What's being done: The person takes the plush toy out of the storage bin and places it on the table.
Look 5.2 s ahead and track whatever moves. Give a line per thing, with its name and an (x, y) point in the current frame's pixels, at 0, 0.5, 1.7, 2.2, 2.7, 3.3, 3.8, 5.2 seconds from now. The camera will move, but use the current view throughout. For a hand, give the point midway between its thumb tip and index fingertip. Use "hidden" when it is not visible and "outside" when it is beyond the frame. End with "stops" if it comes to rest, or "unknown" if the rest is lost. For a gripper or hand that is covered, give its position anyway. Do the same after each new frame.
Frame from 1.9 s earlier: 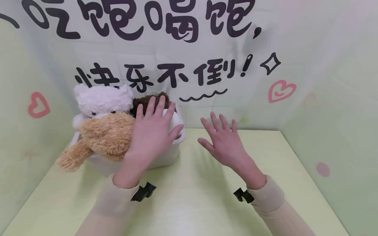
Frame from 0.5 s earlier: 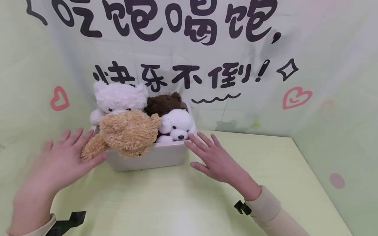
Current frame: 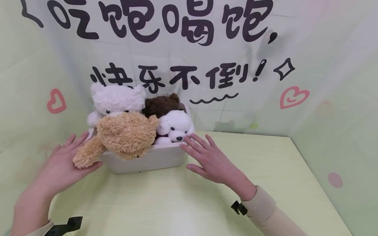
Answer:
small white plush dog in red shirt: (174, 129) (174, 129) (174, 129) (174, 129) (174, 129) (187, 133) (187, 132) (192, 130)
left hand: (92, 149) (94, 145) (106, 140) stops

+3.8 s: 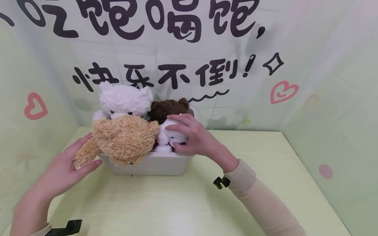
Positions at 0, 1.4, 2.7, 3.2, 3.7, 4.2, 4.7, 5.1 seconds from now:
small white plush dog in red shirt: (172, 136) (177, 134) (181, 128) (184, 127) (214, 114) (229, 120) (222, 131) (219, 132)
right hand: (166, 136) (169, 124) (179, 110) (187, 106) (215, 98) (229, 106) (219, 119) (216, 123)

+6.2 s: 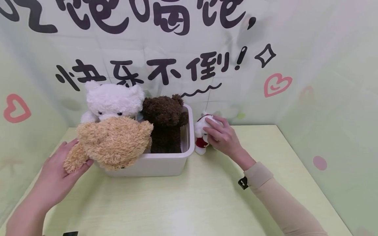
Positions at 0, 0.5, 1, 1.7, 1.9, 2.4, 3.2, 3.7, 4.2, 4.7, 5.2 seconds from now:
tan teddy bear: (112, 143) (112, 143) (112, 143) (112, 143) (112, 143) (109, 144) (107, 142) (113, 136) (131, 128) (141, 124) (151, 118)
right hand: (202, 131) (200, 124) (176, 125) (134, 140) (122, 145) (105, 161) (106, 152) (114, 143) (133, 134) (146, 128) (157, 120)

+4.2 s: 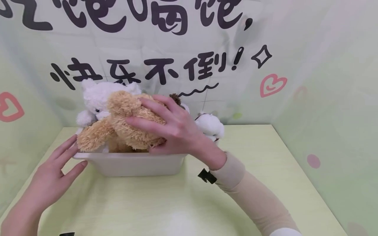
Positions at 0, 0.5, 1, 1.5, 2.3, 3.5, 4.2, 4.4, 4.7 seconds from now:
tan teddy bear: (129, 127) (138, 123) (150, 117) (166, 106) (212, 94) (252, 115) (256, 128) (256, 129) (255, 131)
right hand: (130, 133) (144, 127) (155, 119) (178, 102) (232, 89) (268, 103) (269, 115) (267, 115) (260, 114)

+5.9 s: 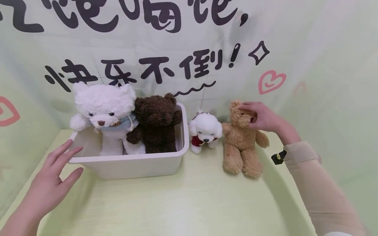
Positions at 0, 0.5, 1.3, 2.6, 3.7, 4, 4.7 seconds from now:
right hand: (239, 116) (236, 119) (230, 114) (152, 116) (145, 119) (144, 116) (149, 102)

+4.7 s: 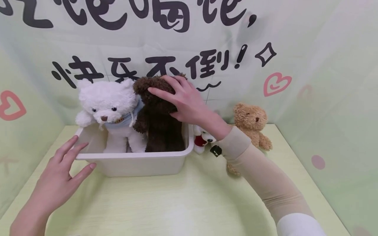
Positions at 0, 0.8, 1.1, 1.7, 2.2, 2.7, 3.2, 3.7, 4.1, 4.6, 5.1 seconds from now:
dark brown teddy bear: (161, 117) (168, 100) (172, 96) (184, 85) (198, 90) (212, 107) (225, 120) (227, 136) (228, 149) (223, 168) (221, 181)
right hand: (154, 101) (171, 80) (176, 74) (196, 64) (213, 69) (227, 88) (238, 102) (237, 118) (236, 128) (226, 144) (215, 155)

